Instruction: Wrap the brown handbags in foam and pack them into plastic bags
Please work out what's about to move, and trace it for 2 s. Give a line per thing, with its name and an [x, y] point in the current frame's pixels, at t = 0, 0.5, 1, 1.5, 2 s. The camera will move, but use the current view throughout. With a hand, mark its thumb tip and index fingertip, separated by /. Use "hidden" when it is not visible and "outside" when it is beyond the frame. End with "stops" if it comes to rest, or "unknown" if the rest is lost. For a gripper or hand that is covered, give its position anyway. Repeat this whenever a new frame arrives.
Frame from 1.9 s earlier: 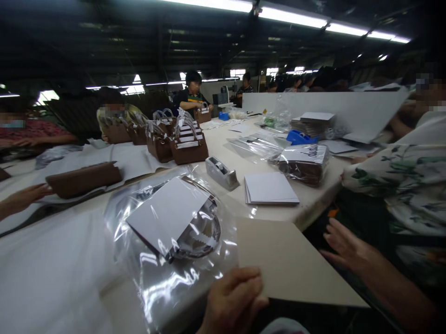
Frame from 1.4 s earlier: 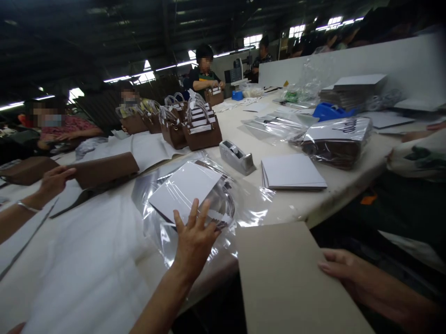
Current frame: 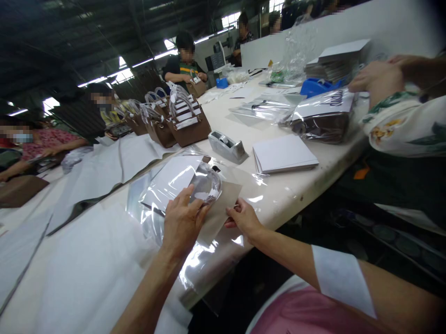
tan cardboard sheet: [219, 210] [211, 204] hidden hidden hidden
wrapped brown handbag with white card: [181, 186] [169, 182] [168, 180] [155, 169] [149, 178]
clear printed plastic bag: [194, 213] [183, 205] [180, 198] [177, 199] [161, 209]
left hand: [207, 206]/[205, 206] [197, 208]/[197, 207] [196, 195]/[184, 177] [174, 174]/[163, 157] [117, 128]/[119, 138]
right hand: [226, 208]/[227, 205] [215, 197]/[217, 191] [212, 196]/[210, 199] [197, 184]/[200, 181] [179, 158]/[182, 160]

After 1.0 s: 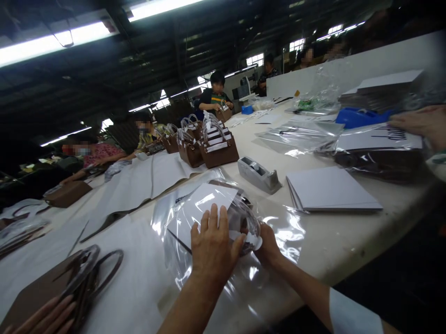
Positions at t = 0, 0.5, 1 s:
wrapped brown handbag with white card: [213, 213] [204, 202] [191, 206]
clear printed plastic bag: [226, 239] [220, 237] [204, 248]
left hand: [236, 232]/[225, 209] [218, 207]/[208, 187] [173, 158]/[170, 165]
right hand: [248, 231]/[245, 235] [233, 215]/[234, 211] [218, 185]/[219, 187]

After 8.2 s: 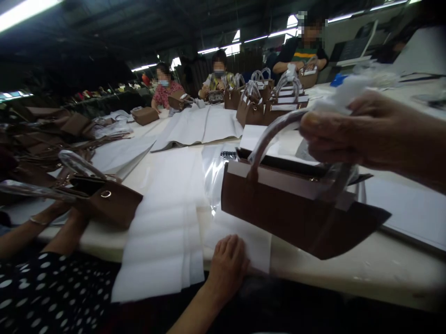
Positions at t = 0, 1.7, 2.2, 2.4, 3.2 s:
brown handbag: [300, 206] [247, 203] [247, 203] [247, 203] [261, 225]
white foam sheet: [245, 237] [226, 100] [235, 116] [246, 125] [269, 158]
left hand: [249, 261]/[246, 242] [223, 87]/[213, 88] [226, 107]/[214, 97] [218, 171]/[213, 162] [245, 184]/[244, 176]
right hand: [298, 124]/[321, 147] [230, 96]/[219, 107] [232, 109]/[228, 110] [253, 121]/[247, 117] [266, 172]/[255, 147]

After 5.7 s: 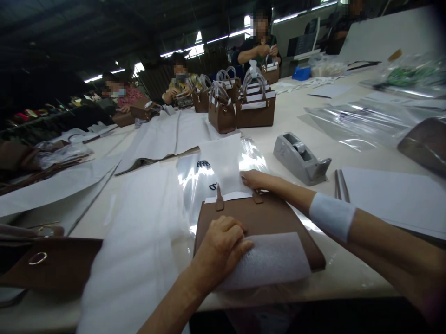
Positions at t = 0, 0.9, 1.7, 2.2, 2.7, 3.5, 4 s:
brown handbag: [256, 230] [244, 221] stops
white foam sheet: [261, 258] [243, 203] [246, 212] [242, 212] [239, 211] [234, 217] [236, 217]
piece of clear tape: hidden hidden hidden hidden [323, 170] [279, 244] [292, 260]
left hand: [251, 241]/[243, 245] [275, 198]/[271, 200] [276, 246]/[283, 230] unknown
right hand: [244, 179]/[245, 173] [268, 268]/[252, 249] [285, 264]/[285, 227] [322, 143]/[323, 146] [324, 167]/[331, 173] [282, 238]/[289, 250] [304, 263]/[313, 265]

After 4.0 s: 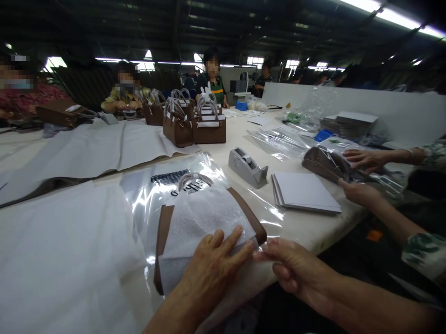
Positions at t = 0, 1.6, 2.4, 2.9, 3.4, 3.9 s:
white foam sheet: [202, 227] [203, 227] hidden hidden [207, 238] [199, 234]
piece of clear tape: hidden hidden hidden [268, 172] [267, 174] [181, 277]
left hand: [234, 259]/[252, 244] [163, 251]/[168, 257] unknown
right hand: [263, 251]/[269, 251] [186, 281]/[165, 269] [257, 155]/[257, 157] [266, 170]/[271, 173] [268, 167]/[271, 173] [186, 265]/[185, 276]

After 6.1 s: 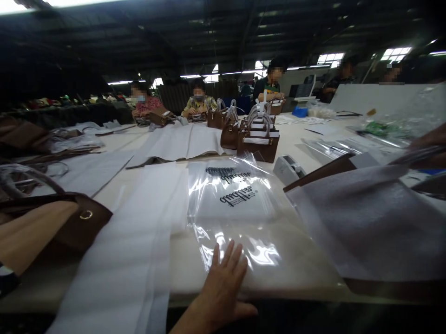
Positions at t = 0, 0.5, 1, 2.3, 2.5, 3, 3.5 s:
clear printed plastic bag: [237, 213] [233, 203] [233, 217] [230, 202] [232, 202] stops
left hand: [252, 309]/[248, 262] [225, 237]/[228, 235] [247, 289]/[247, 261] [223, 239]/[217, 245] [238, 233]/[226, 241] [229, 218]/[230, 227] [218, 201]/[213, 211]

